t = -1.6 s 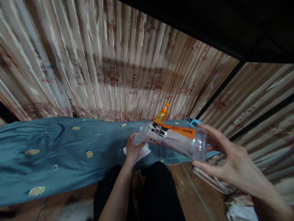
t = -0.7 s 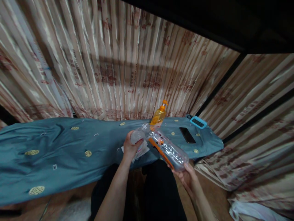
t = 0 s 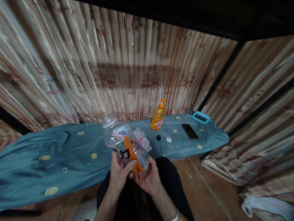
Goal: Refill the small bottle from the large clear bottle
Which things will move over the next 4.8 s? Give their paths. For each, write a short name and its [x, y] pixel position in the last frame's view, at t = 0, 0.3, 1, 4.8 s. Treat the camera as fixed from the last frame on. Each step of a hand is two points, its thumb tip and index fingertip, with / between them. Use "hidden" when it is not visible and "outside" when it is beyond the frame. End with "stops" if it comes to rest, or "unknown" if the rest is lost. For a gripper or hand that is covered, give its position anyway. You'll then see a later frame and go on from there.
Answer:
large clear bottle with orange label: [128, 149] [98, 144] hidden [96, 138]
left hand: [133, 156]/[123, 145] [113, 149]/[101, 148] unknown
right hand: [146, 154]/[132, 160] [130, 161]/[123, 161] [160, 161]/[159, 157] unknown

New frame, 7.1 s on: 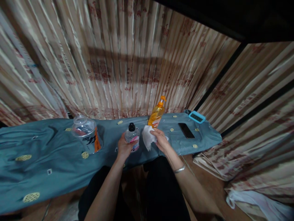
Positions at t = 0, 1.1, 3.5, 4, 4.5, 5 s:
small clear bottle with pink label: [132, 139] [133, 138] [134, 140] [126, 142] [128, 139] [152, 132]
black bottle cap: [132, 126] [133, 127] [131, 128] [115, 123] [125, 125] [152, 122]
white tissue: [148, 137] [139, 133] [139, 130] [133, 153] [130, 154] [130, 154]
left hand: [137, 140]/[131, 133] [136, 145]/[128, 132] [137, 142]/[130, 136] [128, 137]/[121, 133] [133, 139]/[125, 132] [150, 143]/[142, 130]
right hand: [146, 129]/[145, 127] [130, 141]/[133, 133] [135, 134]/[133, 131] [128, 143]/[127, 142] [134, 144]/[136, 135] [146, 137]/[147, 134]

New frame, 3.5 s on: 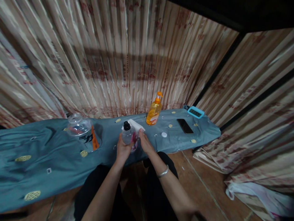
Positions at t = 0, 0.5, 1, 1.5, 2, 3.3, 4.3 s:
large clear bottle with orange label: [85, 134] [85, 134] [85, 134] [85, 134] [85, 134] [85, 134] [106, 132]
small clear bottle with pink label: [128, 137] [120, 139] [122, 136] [146, 128] [155, 120] [146, 126] [146, 126]
black bottle cap: [127, 126] [110, 121] [121, 122] [149, 119] [158, 110] [158, 113] [158, 113]
white bottle cap: [164, 134] [164, 134] [164, 134] [164, 134] hidden hidden [104, 121]
white tissue: [136, 128] [132, 151] [128, 151] stops
left hand: [135, 139]/[128, 133] [125, 135]/[118, 131] [130, 137]/[123, 130] [147, 140]/[140, 127] [139, 140]/[133, 129] [101, 137]/[65, 134] [113, 135]/[102, 126]
right hand: [133, 131]/[131, 129] [126, 141]/[125, 139] [132, 141]/[134, 133] [144, 134]/[146, 131] [153, 123]/[155, 122] unknown

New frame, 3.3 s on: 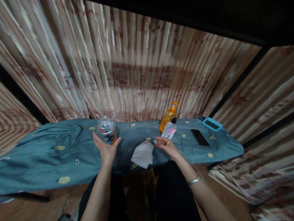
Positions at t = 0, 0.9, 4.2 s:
large clear bottle with orange label: [107, 131] [125, 134] [139, 144]
white bottle cap: hidden [130, 123] [140, 121]
left hand: [121, 137]/[94, 131] [130, 137]/[122, 127] [142, 141]/[138, 135]

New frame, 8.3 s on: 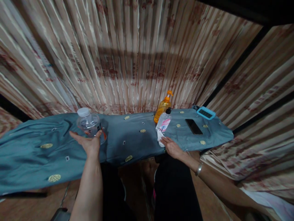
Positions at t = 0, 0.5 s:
white tissue: [160, 138] [116, 148]
right hand: [156, 147]/[155, 141] [115, 160]/[113, 153]

